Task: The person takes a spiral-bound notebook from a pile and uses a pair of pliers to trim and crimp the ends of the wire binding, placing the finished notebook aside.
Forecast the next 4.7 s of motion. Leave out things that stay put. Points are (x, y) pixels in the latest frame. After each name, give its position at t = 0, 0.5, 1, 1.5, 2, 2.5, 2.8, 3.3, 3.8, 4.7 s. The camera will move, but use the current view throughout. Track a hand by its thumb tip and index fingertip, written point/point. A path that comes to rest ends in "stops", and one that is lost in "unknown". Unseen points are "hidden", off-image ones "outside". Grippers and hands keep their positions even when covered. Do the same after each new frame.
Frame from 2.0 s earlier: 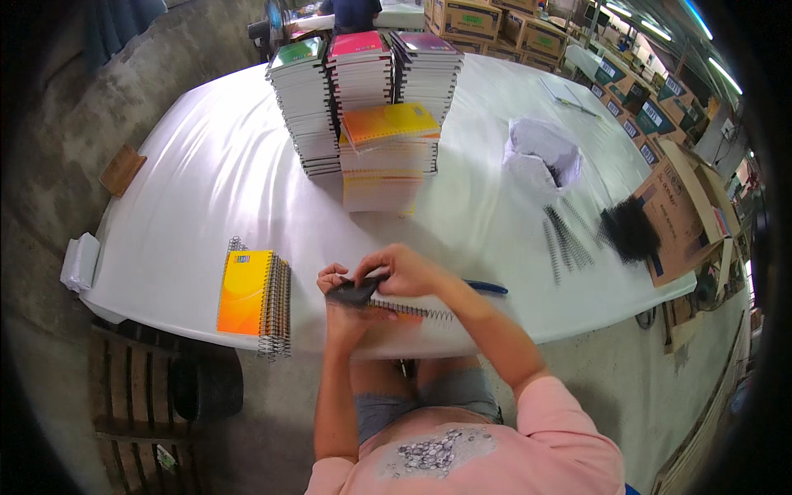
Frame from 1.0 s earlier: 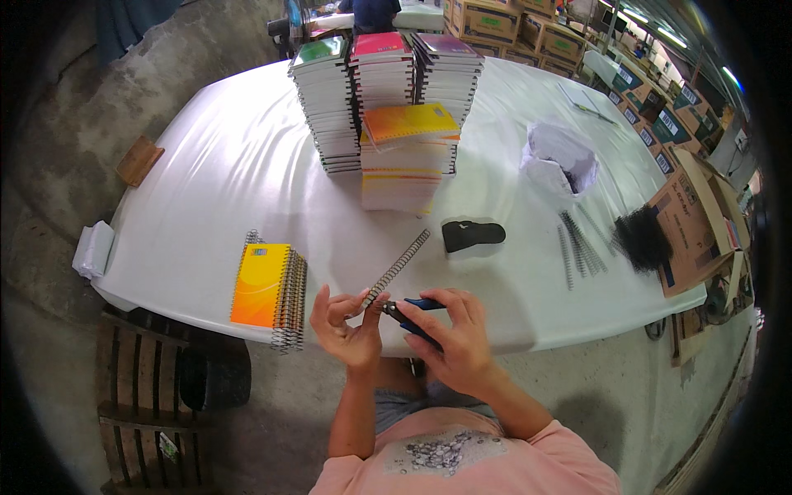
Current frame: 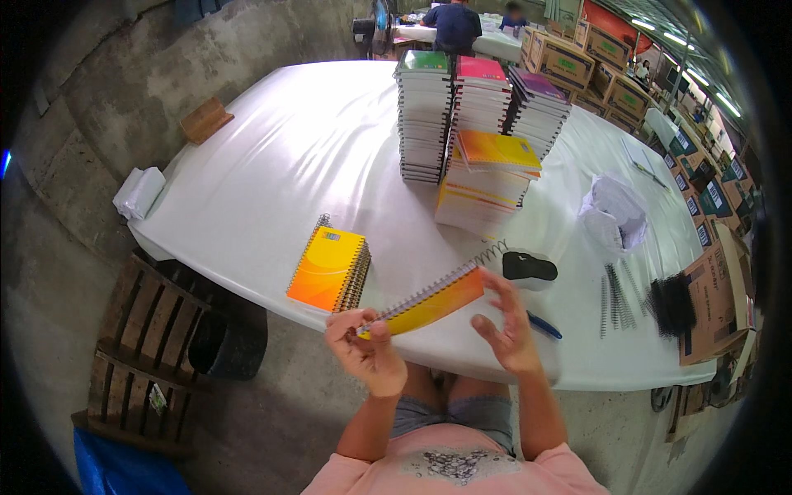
yellow-orange notebook: (427, 303) (327, 266) stops
yellow-orange notebook: (499, 151) (499, 151) (499, 151) (492, 152) (495, 144) (435, 272) (450, 298) (447, 314) stops
left hand: (380, 323)/(352, 312) (291, 275)/(285, 271) (288, 281)/(296, 268) (238, 337)/(230, 321) (361, 323)/(345, 318) (410, 276)/(397, 256) (439, 294)/(449, 283) (466, 323)/(459, 298) (472, 317)/(456, 308) (480, 325)/(464, 306)
right hand: (473, 311)/(486, 274) (345, 244)/(348, 225) (343, 237)/(342, 229) (520, 153)/(529, 160) (521, 145)/(537, 145) (471, 303)/(492, 284) (597, 298)/(612, 283) (600, 293)/(603, 284) (620, 274)/(619, 254) (497, 328)/(494, 317)

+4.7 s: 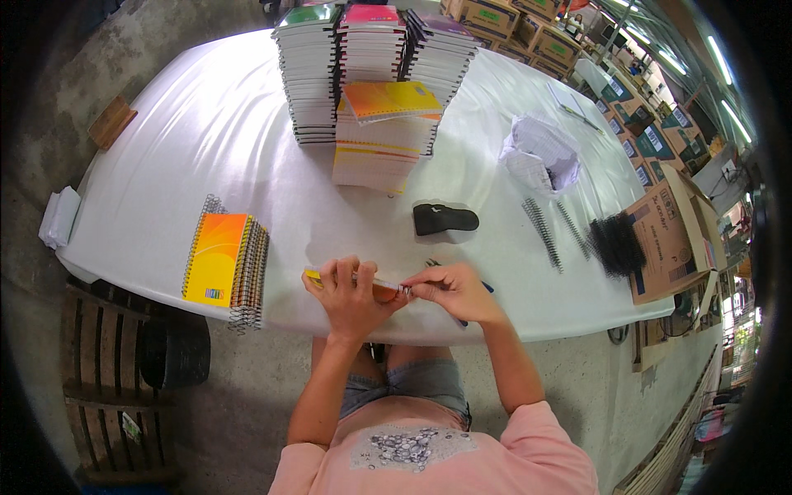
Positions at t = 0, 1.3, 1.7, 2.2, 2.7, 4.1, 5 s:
black rubber pad: (444, 219) (429, 307) (399, 314) (356, 277) (348, 259) (453, 222) (453, 222)
blue-handled pliers: (476, 283) (476, 283) (476, 283) (476, 283) (476, 283) (384, 310) (454, 284)
yellow-orange notebook: (359, 288) (368, 286) (359, 286) (368, 292) (371, 290) (358, 245) (263, 259)
black spiral wire coil: (407, 292) (470, 323) (434, 308) (408, 296) (387, 287) (372, 238) (238, 247)
left hand: (397, 290)/(372, 274) (393, 302)/(363, 283) (379, 282)/(344, 260) (375, 284)/(326, 257) (377, 289)/(336, 258) (354, 274)/(321, 264) (224, 308)/(203, 295)
right hand: (413, 293)/(408, 281) (433, 299)/(420, 290) (415, 286)/(405, 273) (384, 285)/(364, 271) (374, 263)/(354, 251) (380, 320)/(373, 293) (314, 228)/(316, 190)

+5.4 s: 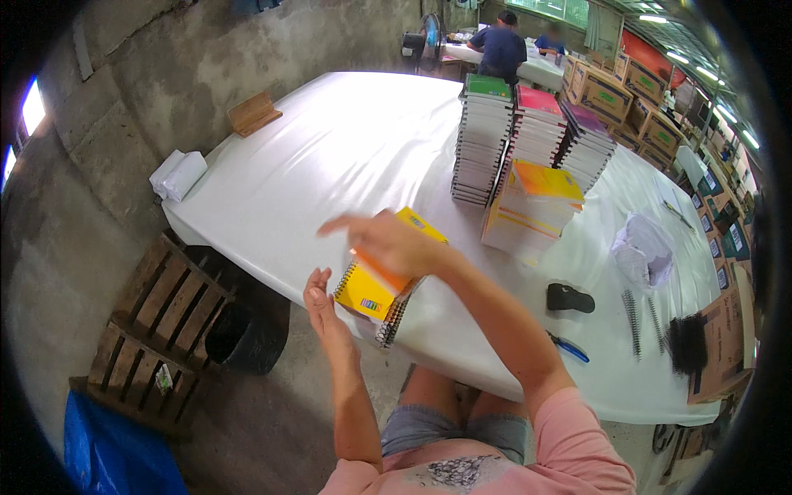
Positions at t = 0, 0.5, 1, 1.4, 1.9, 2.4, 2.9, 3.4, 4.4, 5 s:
yellow-orange notebook: (402, 247) (380, 278) (377, 269) stops
yellow-orange notebook: (548, 182) (548, 182) (548, 182) (547, 190) (499, 276) (493, 335) (485, 342) (487, 345) (472, 344) (483, 346)
black spiral wire coil: (415, 284) (403, 297) (400, 283) (400, 283) hidden hidden hidden hidden hidden hidden
black spiral wire coil: hidden hidden hidden hidden hidden hidden hidden hidden (638, 315) (535, 349)
left hand: (316, 288)/(320, 271) (324, 281)/(346, 268) (293, 297)/(298, 281) (385, 366)/(376, 353) (499, 294)/(497, 274) (487, 334)/(492, 328) (475, 347)/(477, 324) (491, 352)/(494, 329) (509, 348)/(492, 340) (516, 353)/(502, 344)
right hand: (362, 244)/(339, 231) (412, 232)/(397, 235) (467, 212)/(477, 194) (567, 194)/(575, 196) (525, 303)/(543, 296) (514, 355)/(520, 319) (517, 354)/(516, 337) (517, 357)/(532, 323) (647, 320)/(647, 299) (535, 354)/(535, 341)

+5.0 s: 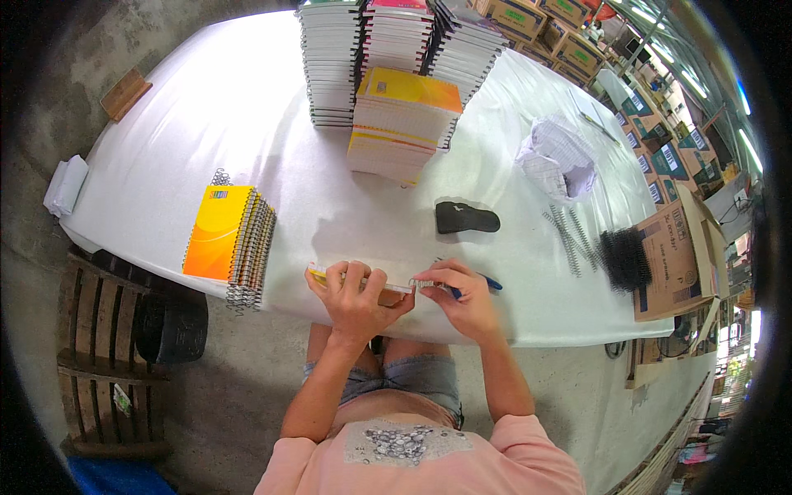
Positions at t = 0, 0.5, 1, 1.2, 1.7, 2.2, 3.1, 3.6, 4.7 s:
black rubber pad: (467, 218) (467, 218) (461, 221) (482, 245) (440, 298) (417, 280) (400, 258) (377, 284) (482, 226)
yellow-orange notebook: (365, 288) (366, 287) (370, 292) (366, 292) (366, 291) (370, 290) (376, 285) (369, 287) (386, 275)
black spiral wire coil: (424, 285) (429, 295) (439, 306) (442, 306) (466, 318) (441, 300) (419, 288) (420, 300) (404, 259)
left hand: (405, 291)/(381, 285) (406, 297)/(373, 282) (403, 299)/(373, 283) (402, 300)/(371, 282) (399, 296)/(372, 279) (396, 296)/(369, 280) (376, 278)/(337, 244) (379, 287)/(334, 245) (356, 260)/(320, 231)
right hand: (426, 290)/(421, 277) (424, 292)/(416, 274) (475, 228)/(465, 211) (455, 263)/(443, 237) (437, 289)/(415, 279) (436, 294)/(409, 284) (403, 268)/(380, 248) (389, 269)/(365, 253) (464, 299)/(476, 272)

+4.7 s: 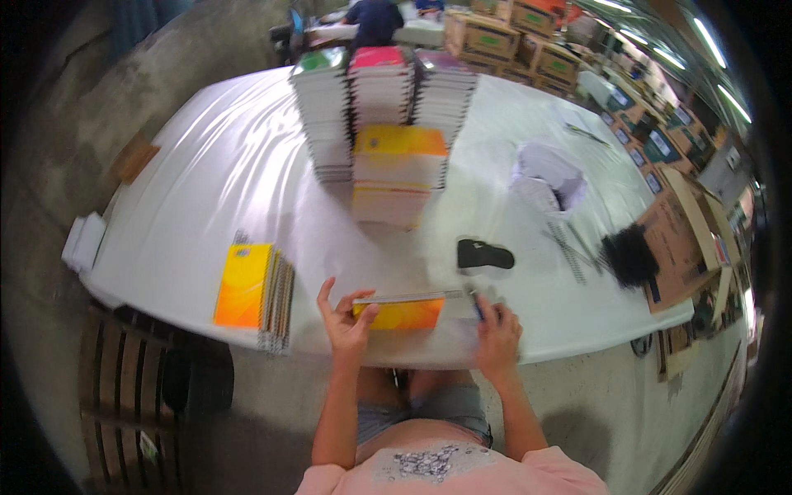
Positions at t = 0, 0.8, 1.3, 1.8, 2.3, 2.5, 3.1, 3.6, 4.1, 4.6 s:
blue-handled pliers: (479, 307) (407, 338) (405, 340) (400, 353) (472, 309) stops
yellow-orange notebook: (400, 313) (389, 303) (390, 304) (372, 290) (353, 311) (335, 319) (243, 289) stops
yellow-orange notebook: (400, 140) (400, 140) (400, 140) (400, 140) (400, 140) (400, 140) (400, 140) (400, 140) (415, 155) (377, 301)
black spiral wire coil: (415, 296) (389, 286) (396, 292) (385, 283) (356, 284) (334, 287) (226, 278) (226, 276) (226, 276) hidden
left hand: (371, 302)/(336, 280) (376, 313)/(360, 317) (375, 314)/(363, 313) (374, 319)/(366, 318) (309, 322)/(288, 307) (279, 338)/(265, 318) (216, 316)/(214, 297) (178, 345)/(181, 322) (326, 346)/(286, 317) (416, 314)/(423, 293)
right hand: (476, 325)/(483, 299) (412, 357)/(405, 320) (412, 359)/(403, 325) (406, 368)/(394, 336) (455, 324)/(463, 294) (393, 314)/(392, 273) (261, 245)/(257, 236) (352, 175)/(375, 146) (452, 171)/(458, 173) (470, 292)/(473, 262)

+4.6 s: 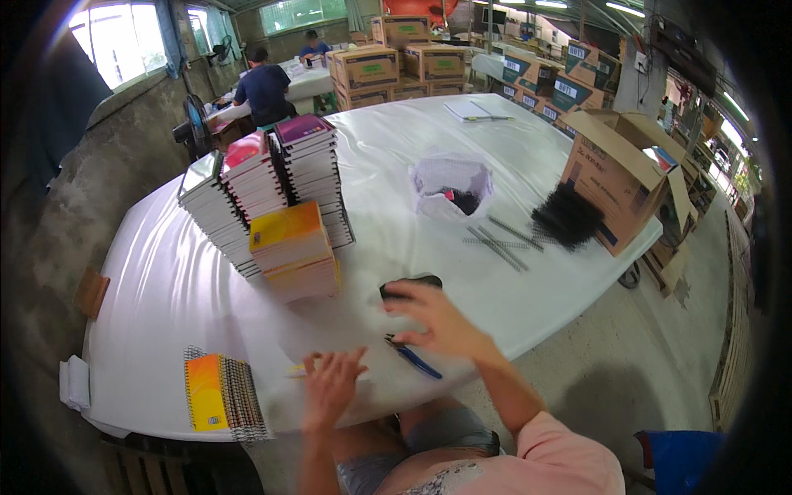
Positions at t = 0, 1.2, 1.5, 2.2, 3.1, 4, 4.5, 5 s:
black rubber pad: (411, 285) (411, 285) (411, 285) (411, 285) (411, 287) (356, 359) (337, 345) (353, 324)
yellow-orange notebook: (324, 369) (333, 378) (332, 378) (338, 380) (344, 379) (342, 375) (353, 374) (349, 375)
black spiral wire coil: hidden (496, 228) (441, 261) (388, 363) (387, 357) (398, 371) (372, 365) (360, 365)
left hand: (366, 367)/(362, 347) (368, 365)/(338, 368) (367, 364)/(340, 367) (375, 367)/(348, 373) (373, 372)/(338, 371) (356, 370)/(330, 370) (362, 370)/(306, 360) (350, 372)/(308, 365)
right hand: (406, 330)/(395, 303) (508, 241)/(502, 233) (445, 275)/(430, 257) (387, 359)/(379, 364) (430, 299)/(422, 287) (377, 350)/(363, 347) (360, 349)/(340, 349) (377, 321)/(360, 312)

